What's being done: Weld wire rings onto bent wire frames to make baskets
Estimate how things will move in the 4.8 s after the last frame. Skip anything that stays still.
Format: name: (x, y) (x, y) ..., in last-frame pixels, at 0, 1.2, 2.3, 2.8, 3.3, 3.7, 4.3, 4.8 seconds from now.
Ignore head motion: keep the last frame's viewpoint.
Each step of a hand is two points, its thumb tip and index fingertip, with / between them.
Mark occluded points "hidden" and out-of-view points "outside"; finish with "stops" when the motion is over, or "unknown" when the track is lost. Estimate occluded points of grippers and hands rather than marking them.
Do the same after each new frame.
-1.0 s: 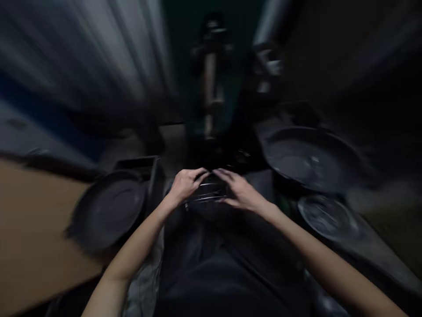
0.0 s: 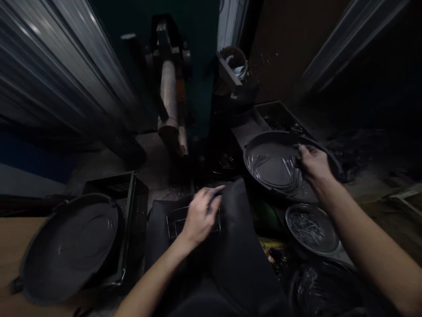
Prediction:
round wire basket: (191, 221) (199, 191) (192, 170) (184, 175) (184, 176) (184, 176) (184, 176) (189, 174)
U-shaped handle wire: hidden (196, 144) (186, 148) (215, 151) (215, 147) (214, 143) (213, 135) hidden
U-shaped handle wire: hidden hidden hidden hidden (269, 184) (295, 158) (209, 177) (192, 153)
left hand: (219, 198)/(224, 188) (184, 193)/(167, 169) (179, 175)/(164, 148) (171, 181)/(160, 159) (170, 210)/(165, 198) (276, 194)/(278, 182) (212, 186)/(217, 189) (175, 173)/(161, 150)

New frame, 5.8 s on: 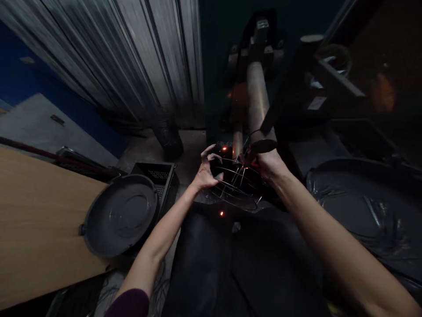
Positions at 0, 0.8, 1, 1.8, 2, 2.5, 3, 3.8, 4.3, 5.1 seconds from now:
round wire basket: (239, 184) (247, 277) (250, 274) (243, 260) (242, 259) (253, 244) (249, 193) (249, 182) (246, 186) (241, 183)
U-shaped handle wire: hidden (262, 198) (255, 212) (254, 193) (258, 195) (257, 189) (259, 161) hidden hidden hidden
U-shaped handle wire: (246, 165) (265, 194) (256, 212) (264, 200) (262, 200) (263, 193) (268, 161) (262, 162) (259, 163) (266, 173)
left hand: (225, 175)/(213, 146) (231, 239)/(229, 205) (272, 246)/(277, 241) (271, 211)/(268, 212) (257, 235)/(256, 216) (240, 249)/(237, 212) (242, 203)/(232, 175) (239, 182)/(231, 154) (235, 182)/(222, 158) (228, 179)/(218, 166)
right hand: (246, 140)/(252, 145) (294, 214)/(286, 207) (246, 187)/(242, 182) (244, 247)/(239, 234) (239, 242)/(242, 244) (247, 213)/(252, 212) (248, 171)/(254, 168) (245, 155)/(253, 153) (252, 148)/(264, 153) (243, 147)/(251, 147)

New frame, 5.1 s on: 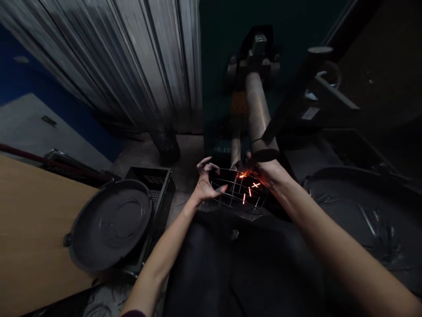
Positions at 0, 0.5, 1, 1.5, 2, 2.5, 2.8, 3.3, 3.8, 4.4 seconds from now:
round wire basket: (239, 190) (244, 210) (255, 238) outside (249, 316) (258, 310) (256, 306) (254, 305) (263, 313) (253, 296)
U-shaped handle wire: hidden (260, 178) (265, 214) (248, 215) (240, 198) (244, 174) (245, 174) (243, 172) (243, 173) (251, 176)
U-shaped handle wire: (264, 181) (269, 188) (267, 220) (250, 219) (242, 199) (246, 176) (247, 176) (245, 174) (245, 175) (254, 179)
left hand: (226, 186)/(216, 172) (225, 223)/(226, 180) (238, 225)/(238, 233) (229, 211)/(228, 215) (224, 204)/(231, 193) (226, 178)/(234, 173) (225, 177)/(234, 173) (229, 177)/(230, 174) (233, 175)/(230, 177) (227, 179)/(226, 177)
right hand: (241, 154)/(249, 154) (272, 155)/(280, 165) (312, 248)/(297, 227) (273, 232)/(264, 225) (266, 210)/(249, 195) (266, 187)/(254, 173) (266, 186)/(255, 173) (265, 183)/(254, 173) (259, 178)/(257, 176) (278, 198)/(273, 203)

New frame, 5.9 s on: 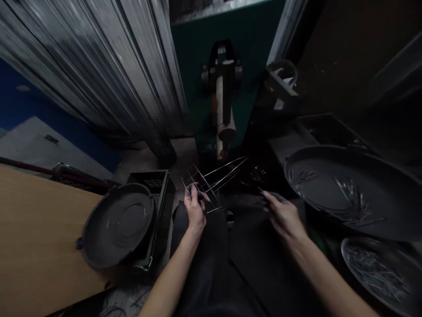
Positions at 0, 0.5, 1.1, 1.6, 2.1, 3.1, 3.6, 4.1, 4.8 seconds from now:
round wire basket: (202, 189) (195, 183) (193, 180) (195, 183) (192, 182) (216, 213) (206, 193) (201, 187) (196, 184)
U-shaped handle wire: (225, 166) (220, 167) (217, 164) (216, 163) (209, 160) (233, 165) (231, 172) (228, 168) (221, 166)
U-shaped handle wire: (228, 173) (223, 175) (220, 172) (220, 171) (213, 169) (239, 168) (234, 178) (231, 176) (224, 173)
short metal rod: (260, 188) (229, 167) (228, 164) (227, 163) (221, 158) hidden hidden hidden hidden
left hand: (195, 185)/(197, 185) (190, 185)/(193, 184) (189, 181)/(193, 181) (188, 177)/(192, 178) (185, 172)/(189, 175) (191, 196)/(197, 200) (194, 183)/(199, 189) (188, 180)/(194, 183) (183, 177)/(190, 177)
right hand: (265, 193)/(268, 194) (229, 169)/(234, 171) (226, 165)/(232, 167) (228, 164)/(232, 167) (235, 175)/(237, 177) (267, 244)/(255, 235) (361, 263)/(374, 277) (356, 225)/(359, 224) (227, 168)/(231, 169)

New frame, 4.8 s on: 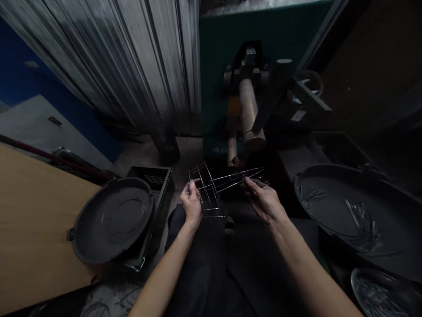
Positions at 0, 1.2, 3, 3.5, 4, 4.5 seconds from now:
round wire basket: (120, 217) (120, 217) (120, 217) (113, 208) (241, 234) (249, 233)
U-shaped handle wire: (235, 174) (237, 164) hidden hidden hidden hidden
left hand: (193, 180)/(199, 181) (197, 168)/(202, 171) (93, 279)/(90, 274) (87, 206)/(92, 209) (246, 217)/(238, 217) (248, 213)/(247, 212)

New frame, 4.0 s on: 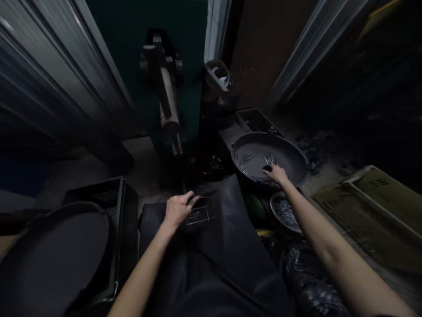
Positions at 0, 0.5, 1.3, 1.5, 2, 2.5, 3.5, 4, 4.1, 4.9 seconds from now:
round wire basket: (196, 212) (198, 208) (187, 216) (196, 211) (187, 179) (182, 170) (177, 165) stops
U-shaped handle wire: hidden (257, 180) (203, 165) (196, 178) (188, 156) (183, 149) (190, 155) (194, 158) stops
U-shaped handle wire: hidden hidden hidden hidden hidden hidden hidden (255, 173) (255, 172) (222, 138)
left hand: (194, 196)/(190, 199) (190, 192)/(191, 192) (194, 200)/(200, 199) (192, 225)/(183, 196) (182, 184)/(165, 162) (177, 176)/(161, 154) (173, 172)/(168, 157) unknown

